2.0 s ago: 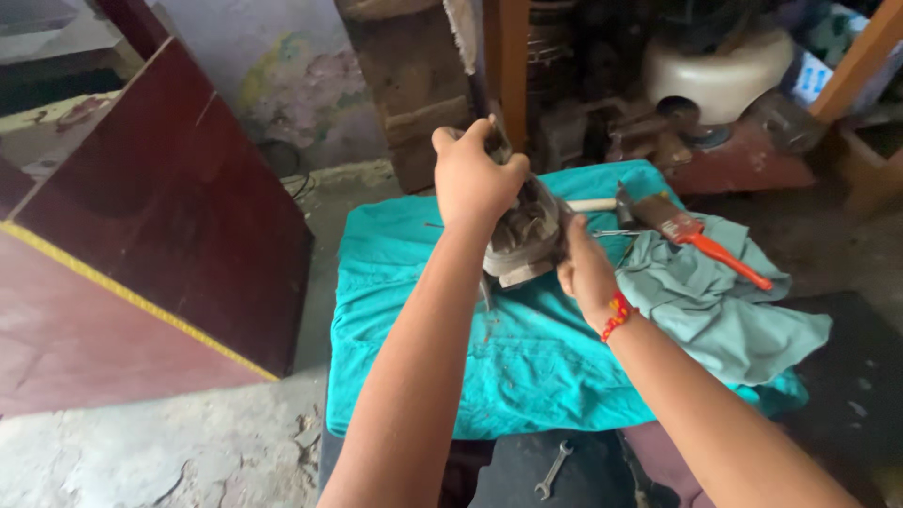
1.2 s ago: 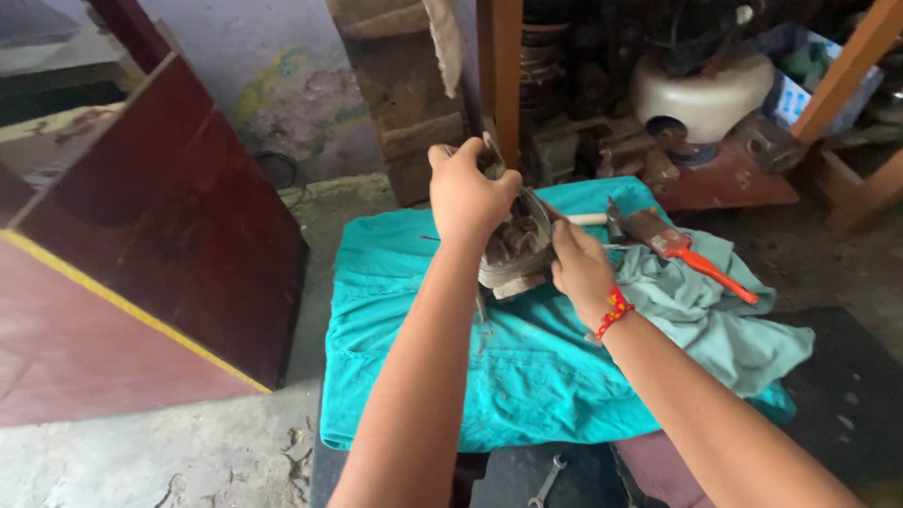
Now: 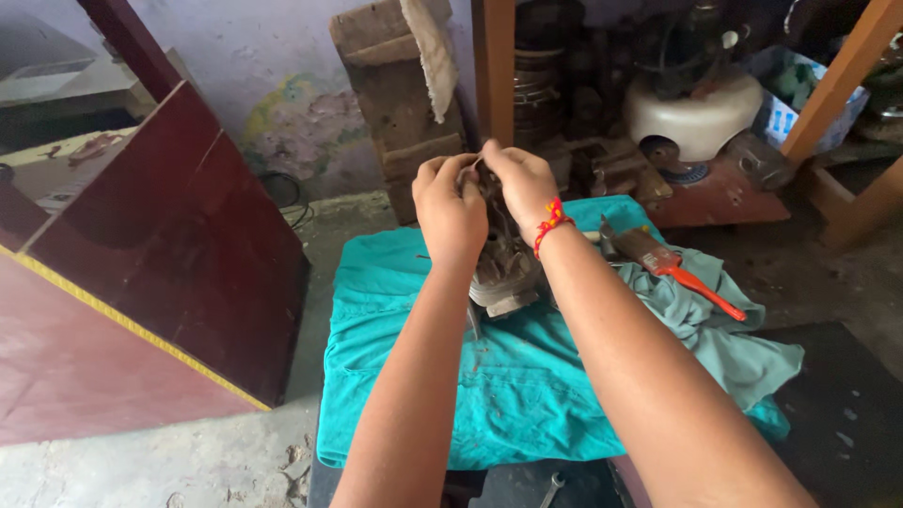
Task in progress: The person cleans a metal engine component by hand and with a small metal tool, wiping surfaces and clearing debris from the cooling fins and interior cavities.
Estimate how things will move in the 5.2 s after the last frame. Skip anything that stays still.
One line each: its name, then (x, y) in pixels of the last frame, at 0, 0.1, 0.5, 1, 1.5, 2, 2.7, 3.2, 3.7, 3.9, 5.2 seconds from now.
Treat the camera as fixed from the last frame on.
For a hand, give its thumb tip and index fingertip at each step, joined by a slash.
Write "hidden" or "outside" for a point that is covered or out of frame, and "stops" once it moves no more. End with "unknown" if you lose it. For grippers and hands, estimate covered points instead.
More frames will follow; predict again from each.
small piece of brown sandpaper: (471, 168) (468, 167) (417, 221) (444, 258) (460, 276) (460, 270) (459, 267) (460, 274) (460, 281) hidden hidden
left hand: (470, 175)/(474, 159) (460, 170)/(467, 160) (410, 208)/(419, 202) (443, 256)/(439, 239) (519, 318)/(445, 264) (488, 275)/(441, 252) (485, 259)/(441, 251) (526, 284)/(449, 234) (517, 289)/(440, 257) (533, 310)/(443, 255) (510, 323)/(459, 241)
right hand: (492, 146)/(483, 165) (497, 141)/(491, 165) (472, 181)/(465, 192) (478, 184)/(471, 200) stops

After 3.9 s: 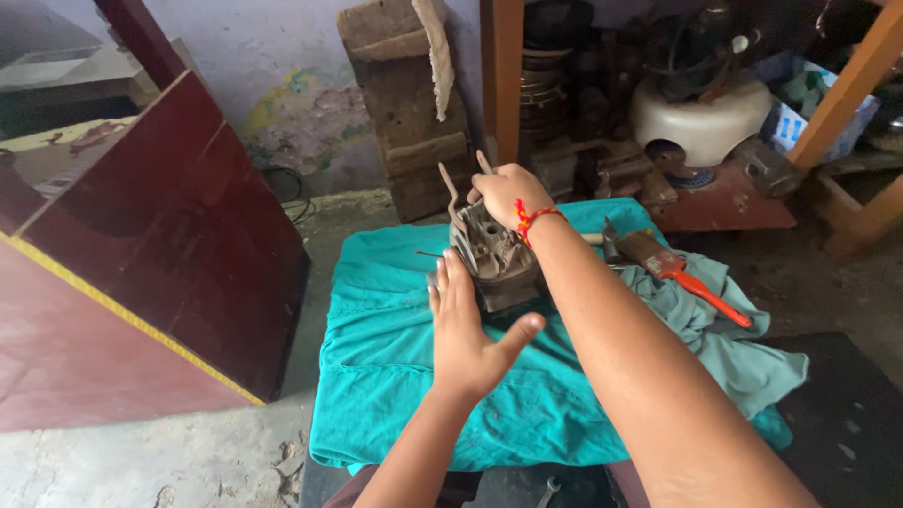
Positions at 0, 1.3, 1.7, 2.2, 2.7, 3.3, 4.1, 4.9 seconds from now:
left hand: (534, 312)/(445, 253) (511, 324)/(461, 240) (492, 312)/(461, 243) (453, 332)/(443, 258) (468, 334)/(434, 257) (481, 347)/(436, 262) (471, 341)/(444, 276) (459, 331)/(448, 294)

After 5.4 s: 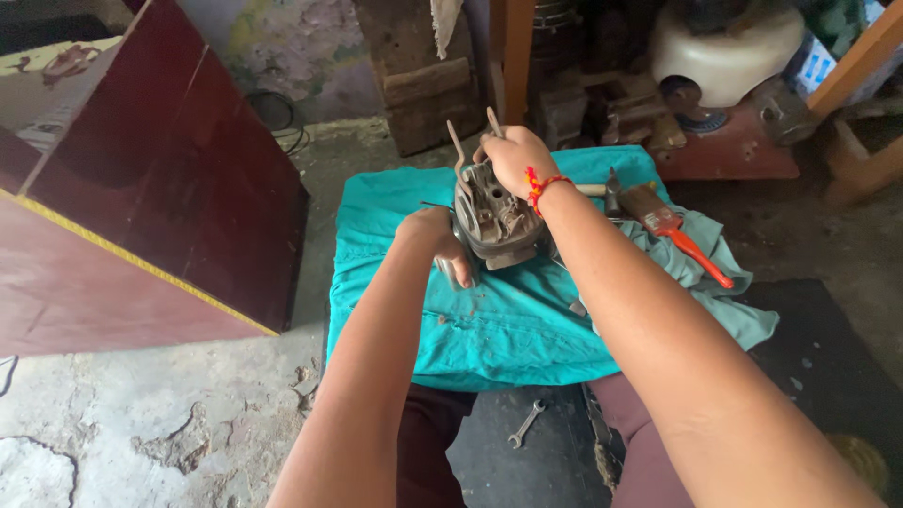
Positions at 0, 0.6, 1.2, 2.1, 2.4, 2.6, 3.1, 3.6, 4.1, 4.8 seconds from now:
left hand: (462, 285)/(445, 248) (454, 267)/(442, 222) (461, 283)/(451, 250) (486, 279)/(453, 210) (488, 282)/(455, 222) (508, 313)/(453, 243) (484, 279)/(441, 220) (473, 299)/(443, 233) (467, 282)/(441, 225) (465, 289)/(440, 224)

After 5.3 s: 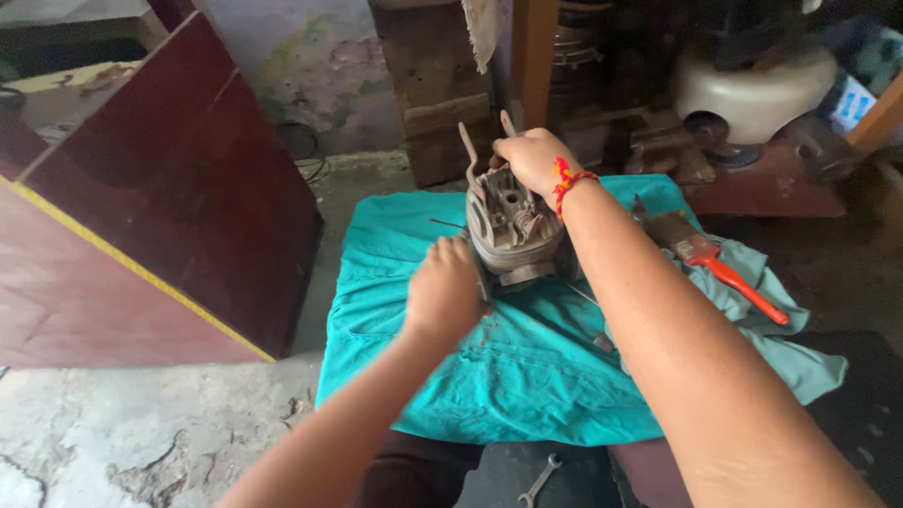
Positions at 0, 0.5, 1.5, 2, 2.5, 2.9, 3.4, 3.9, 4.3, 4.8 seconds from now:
left hand: (468, 295)/(450, 238) (479, 312)/(453, 248) (466, 313)/(460, 234) (484, 324)/(467, 229) (484, 303)/(463, 226) (477, 309)/(457, 223) (482, 307)/(463, 226) (489, 311)/(463, 231) (488, 305)/(463, 234) (472, 287)/(463, 236)

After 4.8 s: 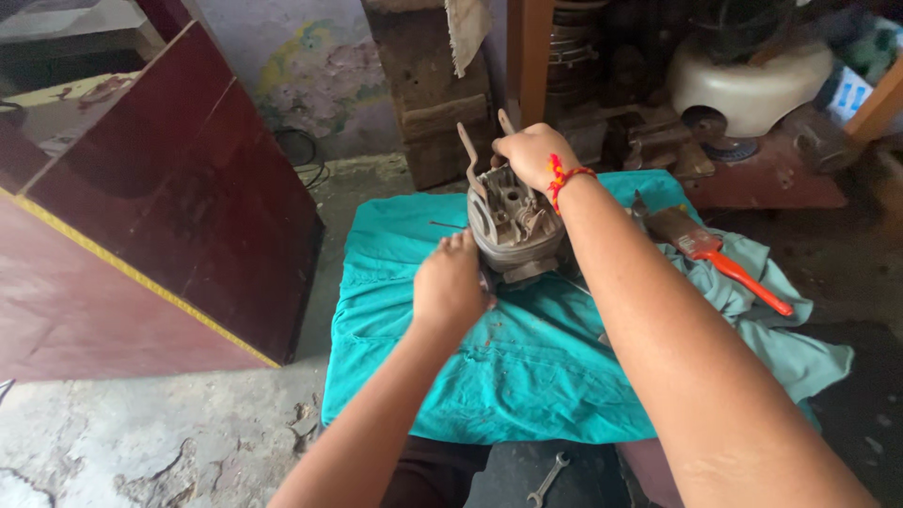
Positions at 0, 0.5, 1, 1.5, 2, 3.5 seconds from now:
small piece of brown sandpaper: (484, 277) (513, 127) (527, 93) (551, 87) hidden hidden
left hand: (478, 286)/(468, 236) (502, 124)/(507, 126) (508, 81)/(501, 119) (544, 100)/(528, 123) (537, 98)/(517, 131) (536, 100)/(521, 132)
right hand: (499, 146)/(498, 162) (507, 141)/(508, 151) (523, 132)/(522, 109) (570, 109)/(573, 113) (471, 323)/(469, 316) (478, 342)/(468, 289)

